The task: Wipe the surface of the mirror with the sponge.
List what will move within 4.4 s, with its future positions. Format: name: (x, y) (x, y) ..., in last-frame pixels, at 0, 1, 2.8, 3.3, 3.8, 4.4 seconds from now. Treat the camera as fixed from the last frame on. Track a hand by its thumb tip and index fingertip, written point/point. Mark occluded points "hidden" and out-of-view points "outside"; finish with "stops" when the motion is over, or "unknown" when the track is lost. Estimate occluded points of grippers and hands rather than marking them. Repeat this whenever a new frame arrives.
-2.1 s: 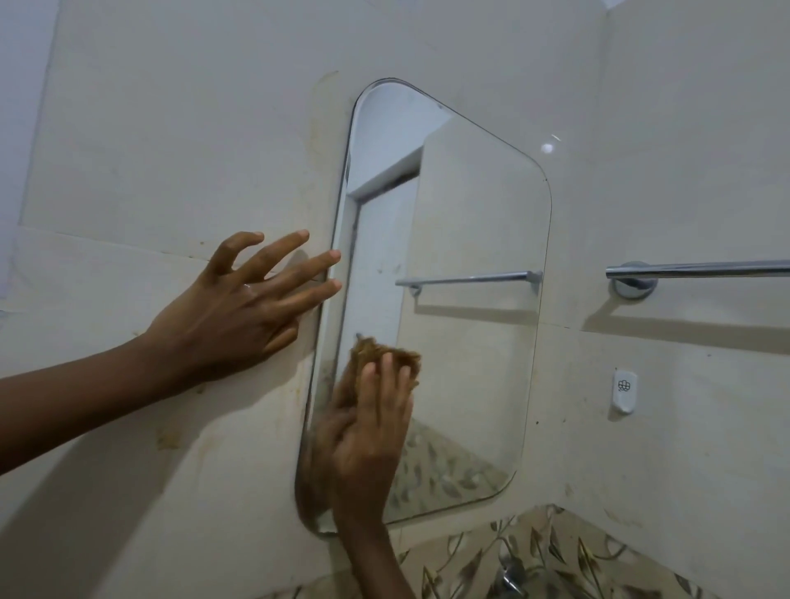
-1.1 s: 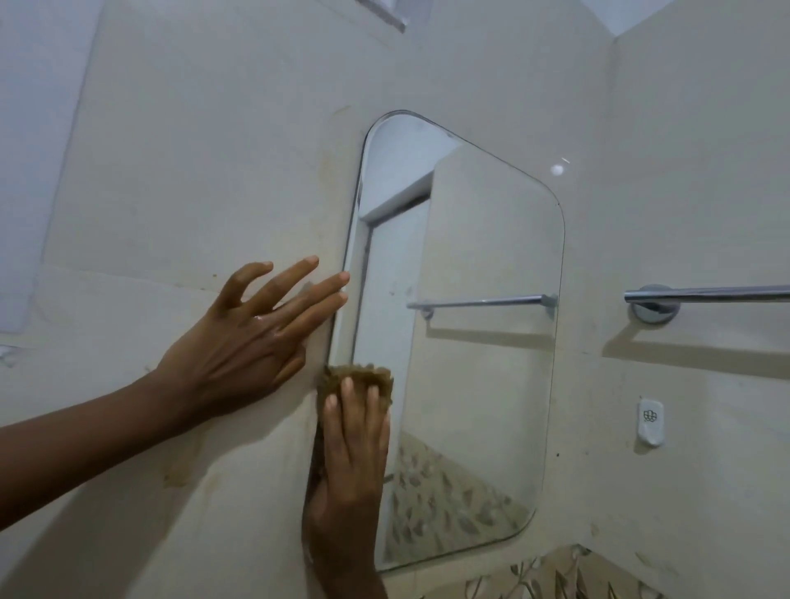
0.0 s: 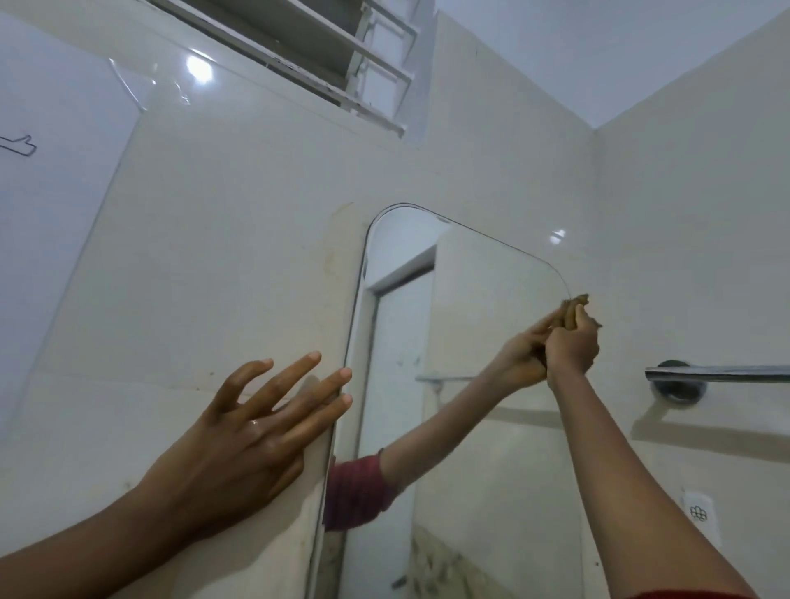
brown sponge cloth: (578, 311) (511, 339) hidden hidden hidden (541, 254)
left hand: (299, 422)/(333, 383) (308, 432)/(322, 395) unknown
right hand: (564, 330)/(563, 311) (489, 379)/(497, 341) unknown

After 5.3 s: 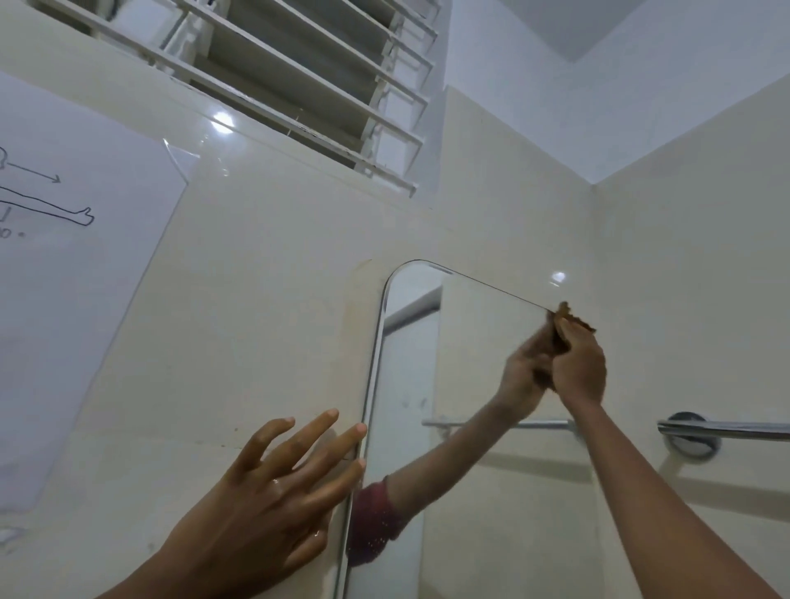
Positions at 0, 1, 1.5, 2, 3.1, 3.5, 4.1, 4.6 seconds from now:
brown sponge cloth: (571, 322) (382, 378) (492, 484) (607, 594) (571, 381) (380, 367) (485, 466) outside
right hand: (567, 349)/(558, 317) (378, 442)/(368, 395) outside (605, 567)/(599, 537) (578, 394)/(580, 385) (385, 401)/(387, 353) (491, 499)/(495, 462) outside

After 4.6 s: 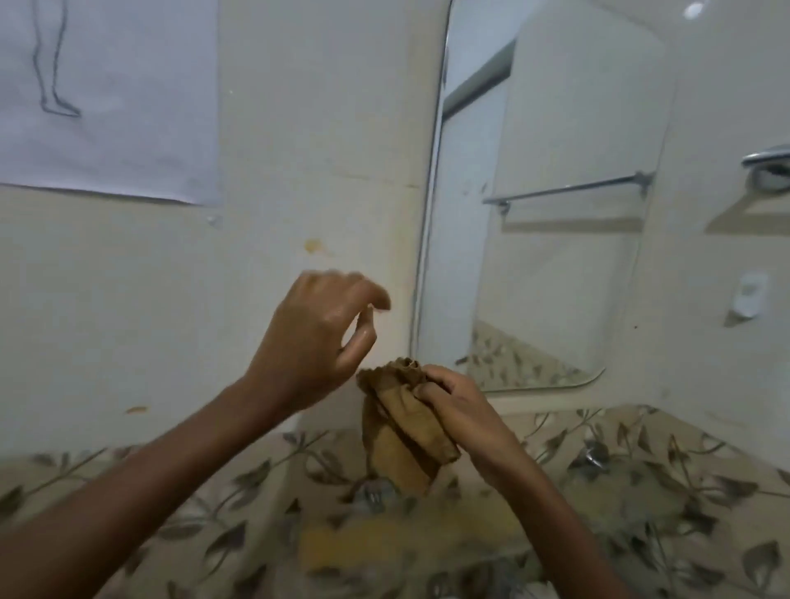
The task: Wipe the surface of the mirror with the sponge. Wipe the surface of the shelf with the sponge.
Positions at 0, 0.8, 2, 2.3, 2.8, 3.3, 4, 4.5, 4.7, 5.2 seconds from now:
brown sponge cloth: (402, 424) (330, 575) (473, 513) (543, 498) (665, 448) (662, 474) (538, 490) (387, 517) (336, 532) (298, 521)
left hand: (370, 314)/(383, 314) (250, 502)/(271, 503) (362, 493)/(385, 489) (362, 498)/(385, 487) (361, 496)/(383, 488) (362, 494)/(385, 494) (360, 496)/(384, 493) (294, 477)/(317, 471) (260, 483)/(287, 473) (229, 469)/(261, 454)
right hand: (416, 380)/(397, 389) (308, 526)/(320, 514) (475, 522)/(453, 476) (543, 494)/(530, 464) (696, 433)/(668, 436) (613, 451)/(619, 460) (499, 479)/(505, 475) (341, 539)/(339, 532) (274, 558)/(275, 558) (321, 468)/(308, 468)

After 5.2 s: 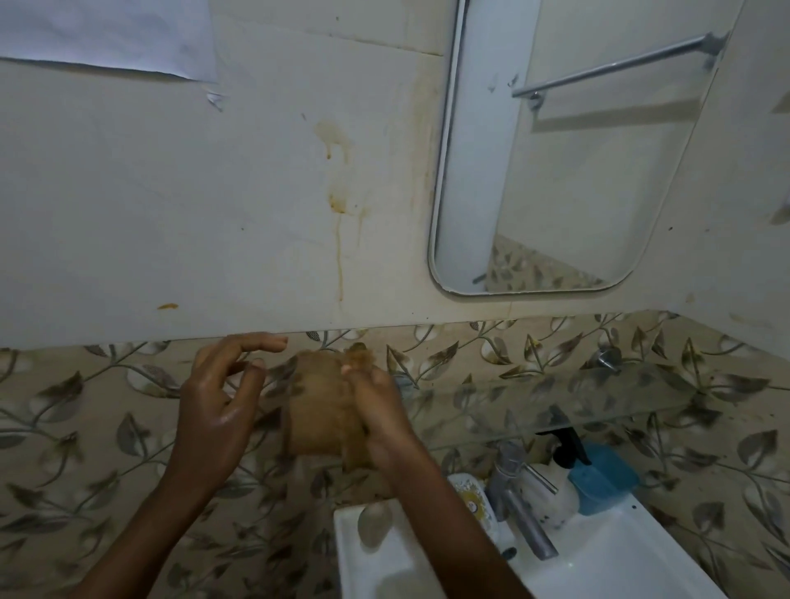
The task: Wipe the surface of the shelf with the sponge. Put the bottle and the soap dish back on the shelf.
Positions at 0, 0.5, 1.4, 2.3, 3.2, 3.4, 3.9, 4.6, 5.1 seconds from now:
brown sponge cloth: (323, 408) (359, 427) (608, 371) (543, 396) (530, 503) (644, 529) (599, 471) (587, 481) (587, 481)
left hand: (257, 357)/(284, 346) (278, 363)/(303, 351) (350, 380)/(367, 374) (347, 391)/(368, 388) (433, 456)/(450, 461) (445, 534)/(462, 550) (411, 511)/(432, 525) (391, 556)/(377, 492) (393, 544)/(392, 516)
right hand: (342, 364)/(330, 364) (279, 439)/(319, 393) (600, 355)/(602, 377) (508, 381)/(511, 381) (552, 459)/(541, 454) (644, 493)/(642, 486) (609, 452)/(599, 455) (525, 508)/(515, 502) (421, 538)/(427, 504)

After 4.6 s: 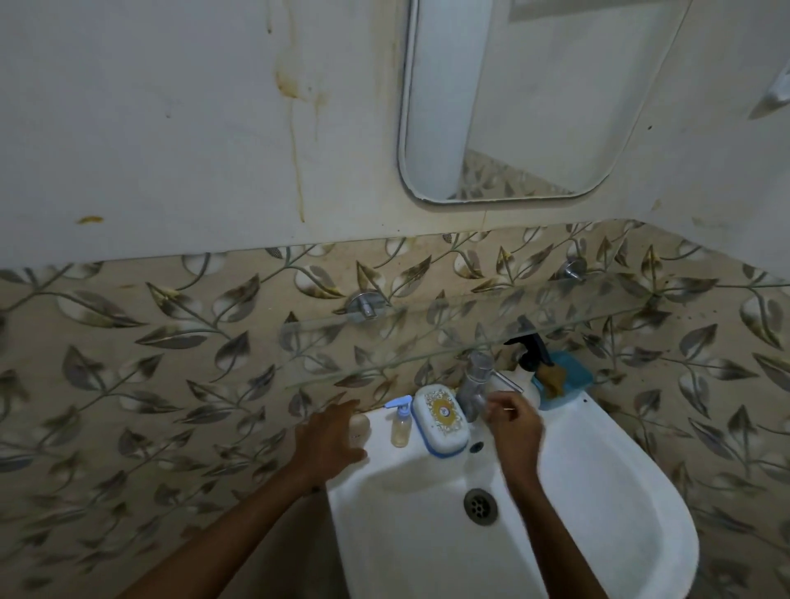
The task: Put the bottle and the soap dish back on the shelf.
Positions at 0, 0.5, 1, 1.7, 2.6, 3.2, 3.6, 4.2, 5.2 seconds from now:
beige bottle with label: (358, 429) (368, 431) (321, 293) (325, 302) stops
small clear bottle with blue pump: (401, 422) (403, 419) (407, 423) (442, 275) (420, 291) stops
white and blue soap dish: (441, 420) (441, 420) (441, 420) (441, 420) (441, 420) (471, 416) (556, 313) (498, 300) (498, 304)
white spray bottle with black trigger: (518, 380) (518, 380) (518, 380) (518, 380) (518, 380) (518, 380) (518, 380) (518, 380) (527, 395)
left hand: (371, 459)/(354, 407) (374, 447)/(371, 423) (328, 303)/(320, 272) (328, 319)/(320, 287) (330, 335)/(309, 284) (318, 332)/(297, 275) (320, 333)/(299, 274) (339, 325)/(310, 264) (327, 327)/(307, 273)
right hand: (494, 407)/(485, 403) (398, 442)/(402, 413) (401, 441)/(397, 435) (428, 293)/(435, 278) (448, 404)/(449, 407) (454, 435)/(493, 403) (545, 341)/(576, 302) (486, 313)/(540, 274) (523, 378)/(531, 384)

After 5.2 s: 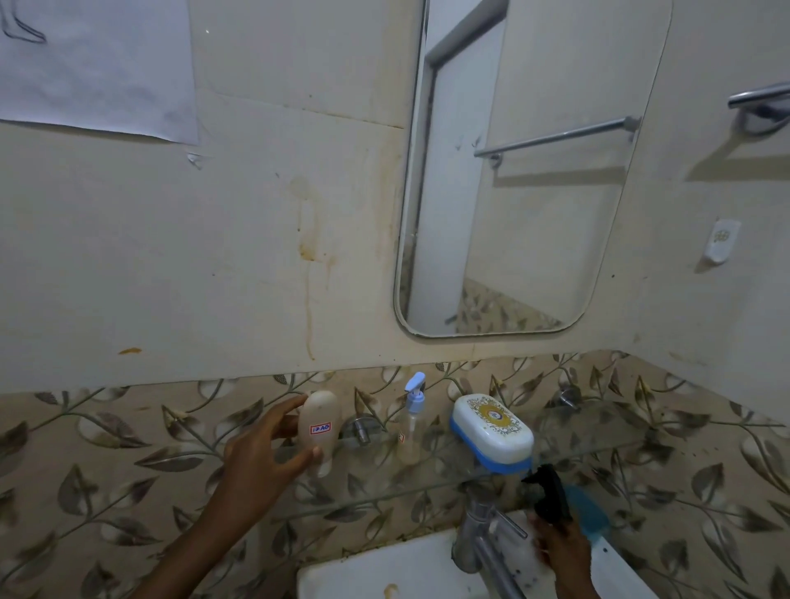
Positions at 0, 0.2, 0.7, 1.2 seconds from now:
white spray bottle with black trigger: (528, 541) (566, 561) (649, 407) (628, 385)
left hand: (320, 454)/(307, 399) (322, 453)/(310, 397) (320, 440)/(310, 390) (330, 434)/(315, 385)
right hand: (527, 517)/(537, 525) (572, 543)/(580, 538) (683, 369)/(674, 374) (632, 341)/(638, 348)

